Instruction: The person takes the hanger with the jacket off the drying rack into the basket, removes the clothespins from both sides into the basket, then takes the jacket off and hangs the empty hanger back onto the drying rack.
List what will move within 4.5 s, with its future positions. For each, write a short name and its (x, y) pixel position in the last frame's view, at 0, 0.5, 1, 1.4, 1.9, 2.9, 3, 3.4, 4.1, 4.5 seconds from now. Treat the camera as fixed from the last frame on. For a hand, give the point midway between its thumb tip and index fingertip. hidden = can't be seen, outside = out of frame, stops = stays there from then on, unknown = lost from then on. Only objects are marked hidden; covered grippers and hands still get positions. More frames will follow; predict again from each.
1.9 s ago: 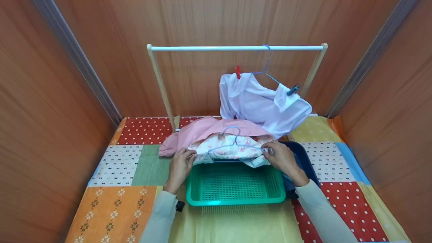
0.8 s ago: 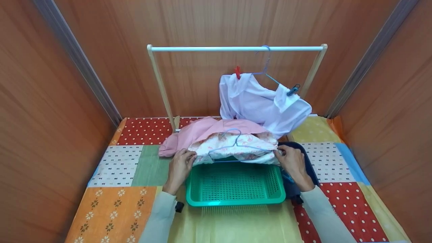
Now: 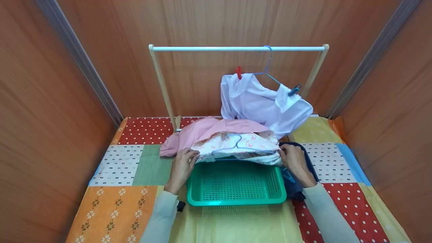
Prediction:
light blue wire hanger: (237, 149) (237, 147) (237, 147) (236, 147) (236, 148) (226, 145) (225, 145) stops

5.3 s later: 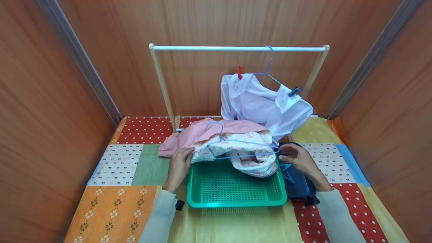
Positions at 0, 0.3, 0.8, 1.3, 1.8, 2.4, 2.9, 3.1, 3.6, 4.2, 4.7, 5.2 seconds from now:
light blue wire hanger: (224, 145) (225, 145) (225, 146) (225, 146) (226, 147) (238, 148) (247, 150) (250, 149) (260, 147) (271, 145) (275, 135) (270, 121)
left hand: (192, 150) (192, 151) (193, 151) (192, 151) (193, 151) (195, 156) (194, 158) (194, 159) (193, 160) (193, 161) (194, 164) (194, 165)
right hand: (277, 153) (277, 149) (267, 148) (262, 147) (261, 148) (273, 149) (280, 153) (284, 151) (295, 149) (310, 147) (314, 141) (309, 129)

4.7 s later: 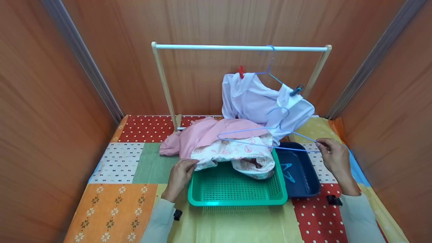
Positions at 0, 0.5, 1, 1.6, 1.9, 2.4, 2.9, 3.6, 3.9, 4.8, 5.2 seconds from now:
light blue wire hanger: (275, 136) (271, 121) (261, 103) (246, 87) (237, 79) (223, 74) (216, 70) (205, 73) (203, 79) (198, 81) (198, 81)
right hand: (315, 141) (310, 130) (302, 114) (286, 97) (278, 89) (262, 84) (252, 80) (239, 83) (235, 88) (242, 100) (256, 119)

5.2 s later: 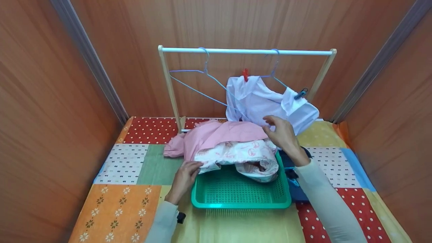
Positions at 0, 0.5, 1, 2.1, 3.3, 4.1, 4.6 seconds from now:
left hand: (198, 166) (198, 166) (197, 164) (218, 182) (186, 152) (191, 154) (192, 151)
right hand: (260, 122) (274, 148) (270, 158) (252, 178) (268, 137) (266, 139) (264, 138)

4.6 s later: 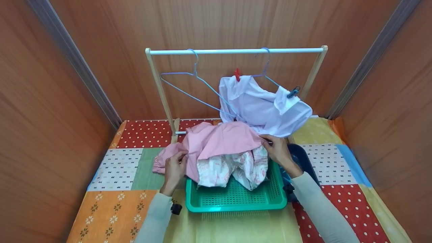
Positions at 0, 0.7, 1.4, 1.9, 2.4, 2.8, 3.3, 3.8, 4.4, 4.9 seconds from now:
pink jacket with floral lining: (218, 149) (220, 156) (220, 159) (221, 159) (221, 159) (222, 159) (227, 160) stops
left hand: (185, 154) (206, 166) (202, 173) (164, 170) (161, 173) (168, 159) (214, 170) (221, 191) (201, 155) (197, 142)
right hand: (258, 139) (237, 182) (239, 176) (259, 146) (262, 144) (259, 144) (235, 161) (233, 190) (247, 151) (255, 137)

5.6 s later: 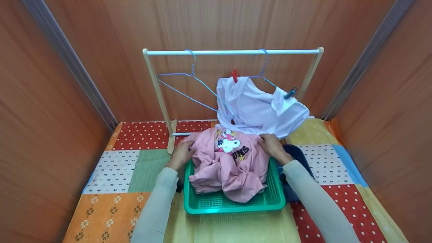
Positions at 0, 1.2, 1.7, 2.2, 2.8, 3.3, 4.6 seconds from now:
left hand: (193, 146) (206, 153) (217, 185) (223, 203) (218, 194) (193, 159) (190, 146)
right hand: (255, 141) (247, 148) (236, 186) (231, 199) (236, 197) (243, 155) (237, 141)

